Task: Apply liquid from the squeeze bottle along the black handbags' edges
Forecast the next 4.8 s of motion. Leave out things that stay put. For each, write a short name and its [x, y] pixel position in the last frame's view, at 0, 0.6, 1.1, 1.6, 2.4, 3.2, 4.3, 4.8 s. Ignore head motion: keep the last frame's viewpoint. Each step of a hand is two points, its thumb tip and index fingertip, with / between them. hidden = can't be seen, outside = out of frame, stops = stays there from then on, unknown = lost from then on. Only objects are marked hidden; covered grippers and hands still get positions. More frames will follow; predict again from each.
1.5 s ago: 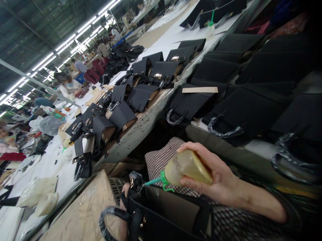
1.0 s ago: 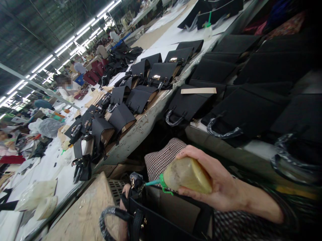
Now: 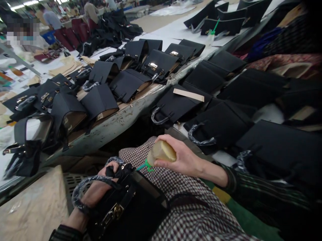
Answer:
squeeze bottle with green nozzle: [160, 153] [160, 155] [166, 162] [169, 162] [172, 178] [175, 174] [170, 153] [160, 153]
black handbag with gold clasp: [128, 206] [129, 210] [130, 211] [131, 211] [130, 214] [129, 215] [130, 199] [131, 203]
left hand: [122, 176]/[114, 173] [123, 177]/[116, 173] [125, 176]/[118, 172] [125, 177]/[118, 173] [127, 178]/[119, 174] [126, 179]/[118, 176] [122, 204]/[109, 205] [126, 213]/[115, 214]
right hand: [154, 165]/[156, 143] [154, 167]/[154, 146] [160, 173]/[158, 153] [163, 175]/[161, 153] [168, 190]/[164, 169] [171, 186]/[168, 166] [165, 158]/[168, 145] [156, 159]/[156, 149]

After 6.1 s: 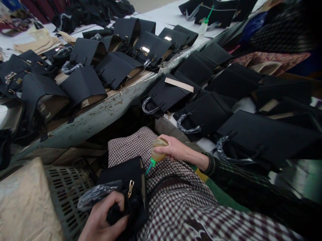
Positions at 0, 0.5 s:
squeeze bottle with green nozzle: [158, 150] [160, 156]
right hand: [154, 150]/[157, 145] [155, 156]/[158, 152]

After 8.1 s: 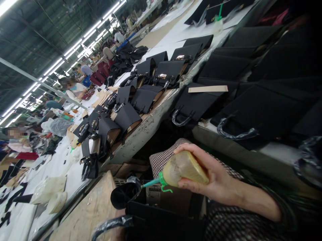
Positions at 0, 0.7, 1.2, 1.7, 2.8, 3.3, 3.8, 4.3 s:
squeeze bottle with green nozzle: [182, 170] [194, 152] [182, 151] [184, 155] [197, 166] [198, 170] [200, 166] [200, 155]
black handbag with gold clasp: hidden [160, 208] [165, 202] [165, 204] [168, 203] [167, 205] [163, 208] [167, 196]
right hand: [178, 181]/[177, 153] [189, 155]/[188, 143] [178, 159]/[176, 142] [180, 166]/[176, 149] [194, 178]/[188, 160] [197, 181]/[190, 164] [195, 170]/[196, 162] [196, 161]/[196, 148]

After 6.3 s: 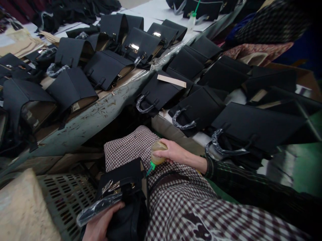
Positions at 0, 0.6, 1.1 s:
squeeze bottle with green nozzle: [158, 153] [166, 171] [163, 157]
right hand: [154, 153]/[157, 149] [161, 169]/[162, 166] [158, 159]/[161, 152]

